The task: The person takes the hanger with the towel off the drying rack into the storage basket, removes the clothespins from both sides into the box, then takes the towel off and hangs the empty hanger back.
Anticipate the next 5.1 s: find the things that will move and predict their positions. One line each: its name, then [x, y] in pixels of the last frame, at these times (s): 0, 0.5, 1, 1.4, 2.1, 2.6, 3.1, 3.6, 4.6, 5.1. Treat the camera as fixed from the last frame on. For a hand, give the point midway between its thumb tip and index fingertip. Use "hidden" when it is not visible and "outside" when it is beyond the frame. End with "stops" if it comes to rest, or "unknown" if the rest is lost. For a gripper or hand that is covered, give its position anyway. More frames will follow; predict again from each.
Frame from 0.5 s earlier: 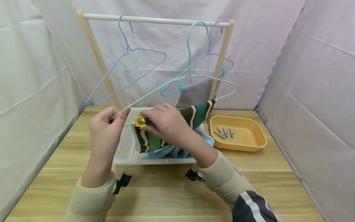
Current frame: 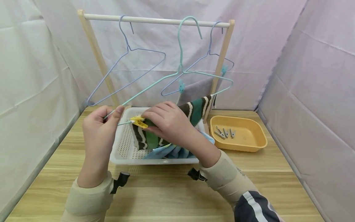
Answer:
mint green wire hanger: [181, 73] [180, 74] [172, 72] [166, 70] [155, 66] [154, 67] [151, 69] [150, 72] [150, 72] [155, 71]
green and brown striped towel: [170, 125] [170, 125] [173, 122] [175, 122] [163, 115] [163, 118] [161, 119] [159, 120] [160, 120] [163, 119]
yellow clothespin: [139, 122] [140, 123] [146, 119] [149, 118] [162, 120] [180, 124] [194, 126] [206, 130] [225, 130] [230, 128]
left hand: [117, 115] [117, 115] [108, 114] [103, 114] [97, 114] [95, 114] [93, 115] [91, 117] [91, 117] [95, 116]
right hand: [142, 123] [143, 125] [149, 121] [154, 121] [168, 122] [184, 126] [198, 129] [211, 132] [229, 133] [234, 131]

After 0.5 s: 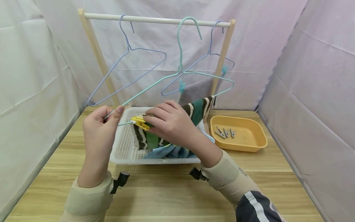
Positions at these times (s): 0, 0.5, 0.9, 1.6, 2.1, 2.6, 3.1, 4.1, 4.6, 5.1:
mint green wire hanger: [181, 73] [172, 72] [167, 70] [155, 65] [155, 67] [151, 69] [150, 72] [150, 72] [155, 70] [158, 72]
green and brown striped towel: [171, 125] [174, 122] [176, 122] [163, 115] [164, 117] [162, 118] [159, 120] [160, 119] [163, 119] [165, 120]
yellow clothespin: [140, 123] [147, 118] [150, 117] [163, 120] [181, 123] [194, 126] [206, 130] [226, 130] [231, 128] [234, 126]
left hand: [117, 114] [109, 114] [104, 114] [97, 113] [96, 113] [93, 115] [92, 117] [92, 117] [96, 115] [97, 116]
right hand: [143, 125] [150, 121] [154, 120] [168, 122] [184, 126] [198, 129] [211, 132] [229, 132] [234, 131] [237, 128]

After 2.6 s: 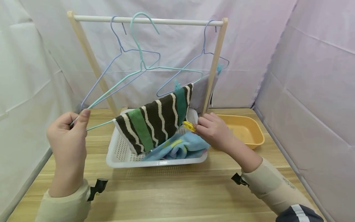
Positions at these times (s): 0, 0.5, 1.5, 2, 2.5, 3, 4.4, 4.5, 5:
mint green wire hanger: [143, 70] [142, 74] [143, 73] [147, 71] [150, 73] [150, 73] [153, 73] [153, 73] [150, 69]
yellow clothespin: [189, 126] [201, 130] [220, 128] [225, 126] [227, 124] [231, 124] [234, 133] stops
left hand: [84, 120] [83, 121] [83, 121] [87, 120] [89, 120] stops
right hand: [194, 130] [207, 132] [226, 132] [231, 130] [233, 127] [235, 127] [239, 128] [239, 128] [236, 123]

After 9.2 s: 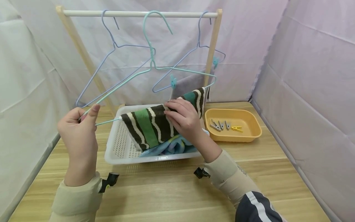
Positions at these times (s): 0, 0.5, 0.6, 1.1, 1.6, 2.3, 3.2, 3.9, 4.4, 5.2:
mint green wire hanger: [153, 70] [151, 69] [151, 69] [150, 69] [147, 68] [144, 69] [141, 69] [136, 72] [129, 71] [121, 62]
green and brown striped towel: [161, 121] [161, 122] [161, 122] [161, 123] [160, 122] [160, 121] [162, 120] [160, 118] [163, 118] [170, 132]
left hand: [91, 115] [90, 114] [90, 114] [90, 113] [87, 113] [84, 115] [79, 116] [74, 119] [70, 121] [66, 122]
right hand: [164, 113] [163, 116] [163, 115] [165, 115] [167, 117] [171, 117] [173, 119] [177, 122] [179, 123] [180, 122]

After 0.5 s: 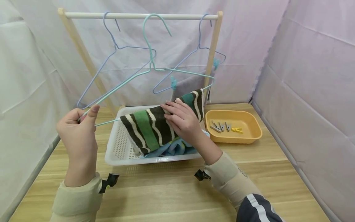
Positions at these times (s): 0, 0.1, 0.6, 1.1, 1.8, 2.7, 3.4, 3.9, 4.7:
mint green wire hanger: [152, 70] [152, 70] [151, 70] [148, 70] [145, 71] [142, 71] [137, 73] [130, 72] [122, 64]
green and brown striped towel: [161, 123] [161, 123] [161, 124] [160, 124] [161, 123] [163, 121] [161, 119] [163, 119] [170, 133]
left hand: [91, 115] [91, 115] [91, 114] [88, 114] [85, 116] [80, 117] [75, 120] [71, 121] [68, 123]
right hand: [164, 117] [164, 116] [166, 116] [167, 118] [172, 118] [173, 120] [177, 123] [179, 124] [181, 124]

